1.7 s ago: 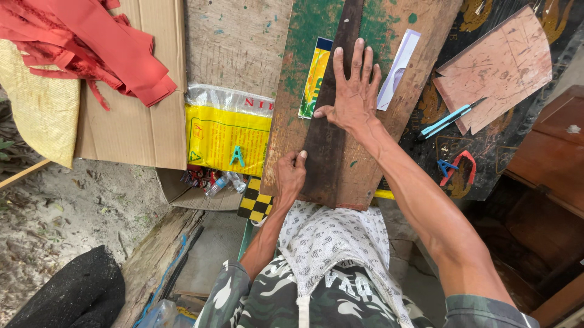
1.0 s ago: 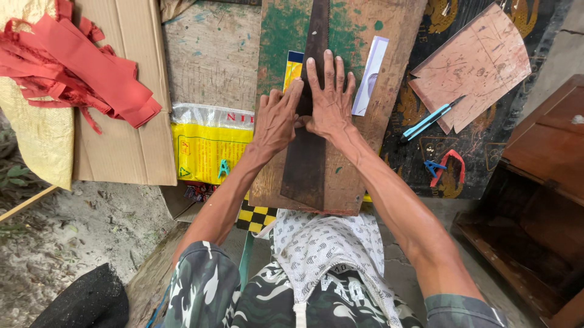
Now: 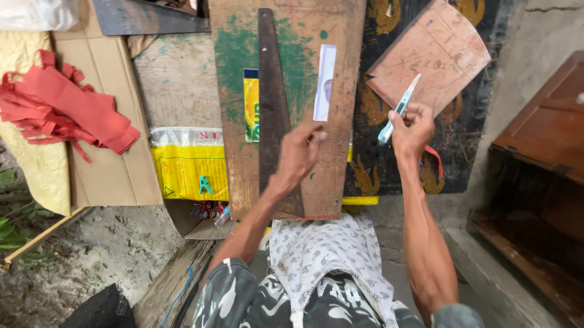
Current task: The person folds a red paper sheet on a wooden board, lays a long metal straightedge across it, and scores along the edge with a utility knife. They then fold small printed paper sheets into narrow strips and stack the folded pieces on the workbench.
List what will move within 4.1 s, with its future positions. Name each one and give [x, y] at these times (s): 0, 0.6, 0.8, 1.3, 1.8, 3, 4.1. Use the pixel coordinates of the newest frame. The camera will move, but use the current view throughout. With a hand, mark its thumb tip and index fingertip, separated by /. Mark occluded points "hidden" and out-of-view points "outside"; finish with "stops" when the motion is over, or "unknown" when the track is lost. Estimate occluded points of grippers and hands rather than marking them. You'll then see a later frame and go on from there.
light blue utility knife: [400, 108] [239, 141] [243, 126] [259, 100] [259, 98] [262, 125] [247, 146]
left hand: [323, 133]/[321, 123] [239, 127]/[239, 119] [248, 115]/[248, 107] [262, 96]/[262, 90] [259, 93]/[260, 88] [265, 127]/[264, 119] [250, 144]/[252, 140]
right hand: [384, 114]/[405, 104] [275, 131]/[269, 76] [278, 133]/[270, 74] [285, 135]/[271, 77] [282, 139]/[270, 78] stops

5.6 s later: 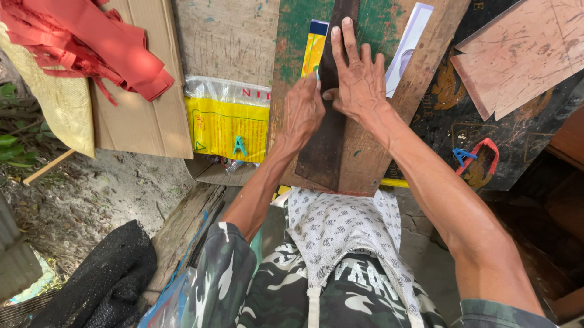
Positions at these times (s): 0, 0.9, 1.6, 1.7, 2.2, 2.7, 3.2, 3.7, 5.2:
light blue utility knife: [316, 87] [304, 132] [286, 62] [283, 61] [320, 55] [320, 54] [301, 49] [315, 60] [315, 76]
bunch of colorful printed paper strips: [313, 56] [313, 56] [305, 62] [306, 62] [304, 42] [304, 42] [310, 49] [301, 49] [300, 59]
left hand: [317, 82]/[317, 77] [302, 137]/[304, 130] [294, 58]/[289, 61] [291, 56]/[287, 55] [322, 51]/[320, 40] [321, 50]/[319, 42] [317, 58]/[296, 33] [315, 55]/[312, 42] [319, 75]/[318, 72]
right hand: [335, 96]/[338, 28] [331, 100]/[321, 36] [330, 101]/[338, 27] stops

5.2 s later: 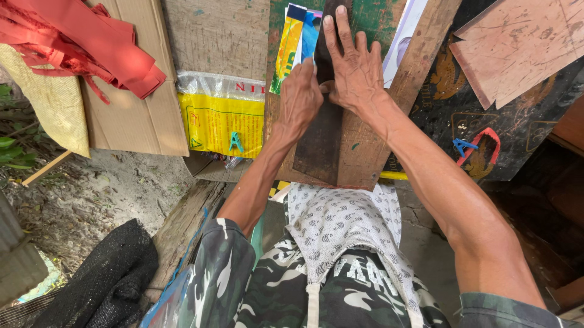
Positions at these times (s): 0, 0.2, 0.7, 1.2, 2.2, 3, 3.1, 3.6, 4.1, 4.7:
light blue utility knife: [310, 68] [311, 71] [304, 120] [272, 74] [268, 59] [267, 91] [262, 94] [316, 46] [316, 39] [318, 37]
bunch of colorful printed paper strips: [294, 48] [294, 48] [294, 48] [298, 51] [289, 45] [283, 47] [284, 48] [276, 38] stops
left hand: [314, 67]/[313, 63] [312, 76]/[312, 71] [304, 124]/[304, 112] [302, 79]/[267, 61] [288, 66]/[254, 23] [278, 90]/[262, 71] [274, 87]/[259, 70] [318, 46]/[319, 34] [317, 37]/[316, 39] [321, 39]/[320, 27]
right hand: [335, 86]/[330, 19] [333, 86]/[321, 24] [328, 91]/[319, 24] [328, 91]/[320, 22] [326, 85]/[319, 32] [324, 88]/[323, 29] [324, 89]/[329, 26] [333, 88]/[332, 20] stops

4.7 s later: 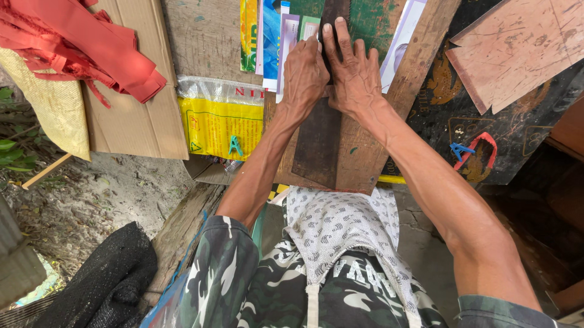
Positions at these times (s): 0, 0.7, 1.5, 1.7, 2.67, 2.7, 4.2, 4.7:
light blue utility knife: [317, 44] [311, 79] [291, 74] [299, 55] [228, 55] [227, 54] [248, 23] [236, 37]
left hand: [319, 45]/[319, 34] [311, 83]/[311, 83] [301, 76]/[292, 70] [307, 54]/[292, 37] [245, 42]/[231, 33] [242, 42]/[228, 33] [260, 14]/[244, 3] [257, 21]/[250, 7]
right hand: [339, 89]/[329, 27] [330, 92]/[321, 27] [326, 95]/[331, 21] [328, 95]/[332, 20] [324, 94]/[332, 22] [324, 92]/[332, 23] [303, 36]/[289, 1] [302, 37]/[293, 2]

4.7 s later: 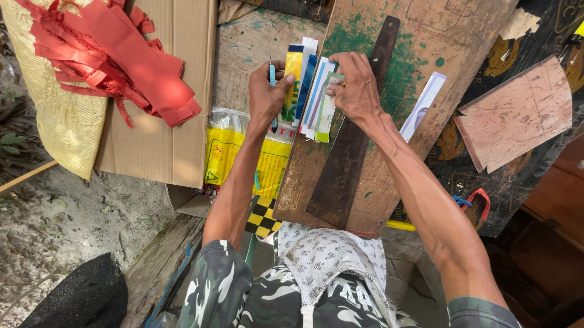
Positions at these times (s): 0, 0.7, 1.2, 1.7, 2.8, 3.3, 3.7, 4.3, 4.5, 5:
dark metal saw-blade straightedge: [356, 133] [356, 133] [356, 133] [356, 133] [349, 133] [348, 131] [351, 134] [381, 139] [390, 142] [390, 142]
light blue utility knife: [273, 82] [296, 75] [250, 63] [287, 95] [312, 186] [304, 189] [310, 200] [326, 190] [347, 164] [341, 161]
bunch of colorful printed paper strips: [309, 91] [313, 90] [265, 64] [311, 83] [265, 66] stops
white and lilac paper strip: [422, 107] [422, 107] [422, 107] [422, 107] [422, 107] [422, 107] [416, 106] [505, 127] [437, 158] [389, 140]
left hand: [295, 72]/[290, 60] [302, 73]/[293, 71] [274, 53]/[255, 48] [306, 87]/[305, 75] [328, 189]/[308, 178] [322, 189]/[305, 181] [325, 194]/[318, 189] [340, 183]/[331, 171] [375, 159]/[366, 145] [370, 156]/[366, 155]
right hand: [332, 91]/[332, 62] [333, 90]/[335, 69] [332, 88]/[330, 81] [311, 80]/[325, 43] [353, 155]/[362, 123] [349, 154]/[363, 122] [402, 94]/[436, 62] [502, 109]/[505, 95] [435, 142]/[439, 124] [391, 104]/[395, 98]

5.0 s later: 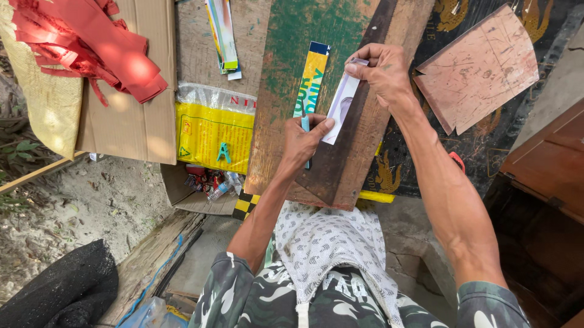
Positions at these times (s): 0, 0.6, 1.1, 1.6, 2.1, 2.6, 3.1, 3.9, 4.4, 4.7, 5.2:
dark metal saw-blade straightedge: [345, 111] [345, 111] [345, 111] [345, 111] [345, 111] [345, 111] [343, 112] [330, 113] stops
light blue utility knife: [306, 129] [210, 67] [224, 75] [219, 105] [313, 166] [306, 159] [293, 162] [288, 175] stops
white and lilac paper strip: [344, 100] [221, 22] [231, 33] [226, 41] stops
left hand: [332, 121]/[331, 122] [229, 52]/[231, 58] [238, 62]/[240, 69] [233, 93]/[232, 101] [326, 172]/[306, 153] [318, 164]/[303, 153] [314, 163]/[310, 157] [304, 167]/[304, 168] stops
right hand: [347, 67]/[351, 61] outside [252, 41]/[228, 21] [265, 28]/[237, 3] [339, 150]/[357, 113] [337, 150]/[354, 112] [355, 96]/[376, 64] [330, 90]/[339, 56] stops

